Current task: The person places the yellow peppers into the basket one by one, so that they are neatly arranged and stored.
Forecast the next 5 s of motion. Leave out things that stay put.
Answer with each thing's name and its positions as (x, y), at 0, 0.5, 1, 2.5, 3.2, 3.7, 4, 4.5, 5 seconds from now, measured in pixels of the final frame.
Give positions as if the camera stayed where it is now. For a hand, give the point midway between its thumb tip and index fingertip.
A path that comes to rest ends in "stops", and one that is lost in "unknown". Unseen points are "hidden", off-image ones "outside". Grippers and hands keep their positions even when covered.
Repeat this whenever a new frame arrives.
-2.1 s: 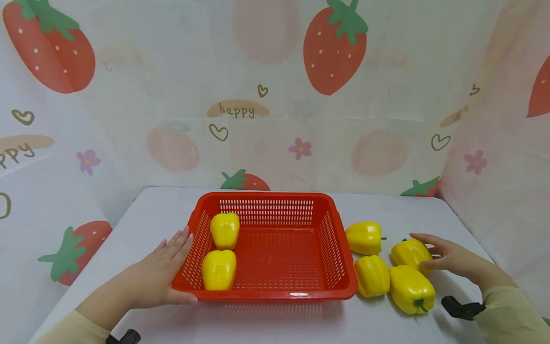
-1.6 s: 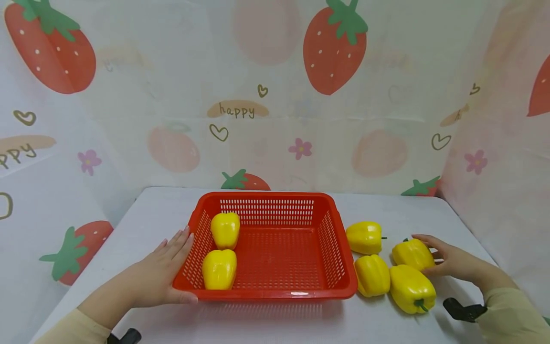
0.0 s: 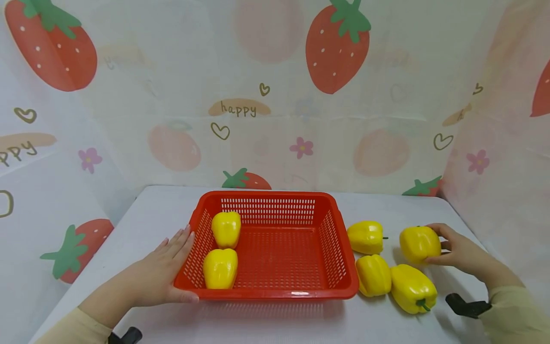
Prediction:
yellow bell pepper: (420, 245) (418, 228) (407, 216) (354, 194) (316, 193) (288, 196) (273, 198) (261, 207) (254, 213)
right hand: (409, 237) (407, 224) (398, 212) (349, 191) (313, 190) (287, 194) (272, 196) (261, 204) (253, 209)

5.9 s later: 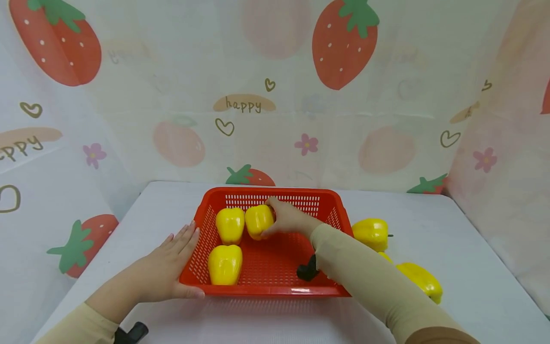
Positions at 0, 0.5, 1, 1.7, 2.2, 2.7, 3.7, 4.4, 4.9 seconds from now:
right hand: (259, 217) (257, 222) (257, 221) (258, 211) (259, 202) (268, 198) (326, 195) (378, 224) (394, 250)

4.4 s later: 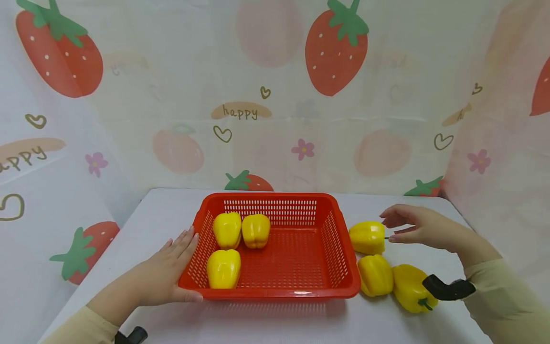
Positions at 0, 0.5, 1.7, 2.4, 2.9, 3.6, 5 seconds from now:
right hand: (373, 226) (390, 251) (394, 269) (395, 266) (401, 264) (400, 263) (399, 268)

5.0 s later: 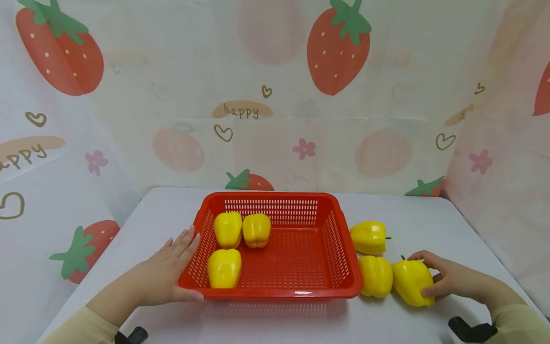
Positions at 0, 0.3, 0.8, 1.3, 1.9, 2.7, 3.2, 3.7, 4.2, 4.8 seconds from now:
large yellow bell pepper: (413, 283) (408, 273) (407, 269) (406, 270) (406, 269) (410, 246) (395, 228) (367, 214) (339, 212) (309, 220)
right hand: (400, 268) (396, 259) (397, 258) (396, 261) (396, 259) (400, 242) (385, 226) (361, 213) (333, 211) (306, 217)

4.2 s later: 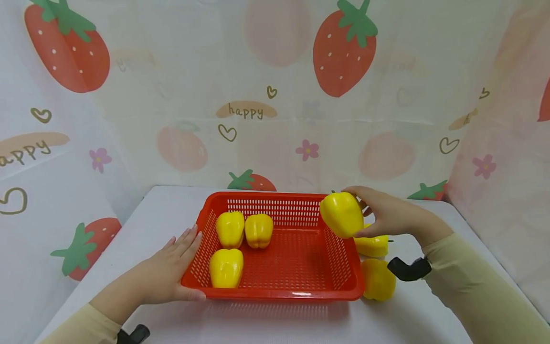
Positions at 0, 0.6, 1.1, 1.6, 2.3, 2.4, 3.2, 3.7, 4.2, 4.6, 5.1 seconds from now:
large yellow bell pepper: (342, 214) (312, 221) (288, 234) (273, 239) (262, 255) (262, 258) (266, 267) (264, 269) (259, 267) stops
right hand: (337, 213) (309, 218) (287, 229) (272, 233) (262, 248) (261, 250) (266, 256) (268, 259) (266, 257) (269, 259) (269, 251)

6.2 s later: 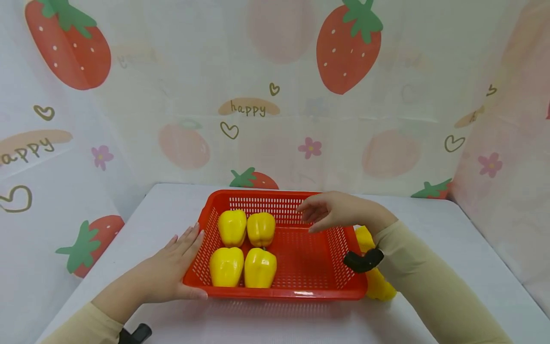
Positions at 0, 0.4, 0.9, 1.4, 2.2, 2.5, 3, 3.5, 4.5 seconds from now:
yellow bell pepper: (380, 285) (380, 285) (380, 285) (380, 285) (380, 285) (380, 285) (381, 279) (382, 278) (388, 270)
right hand: (297, 220) (321, 214) (349, 219) (368, 237) (375, 257) (374, 261) (370, 266) (370, 268) (379, 261)

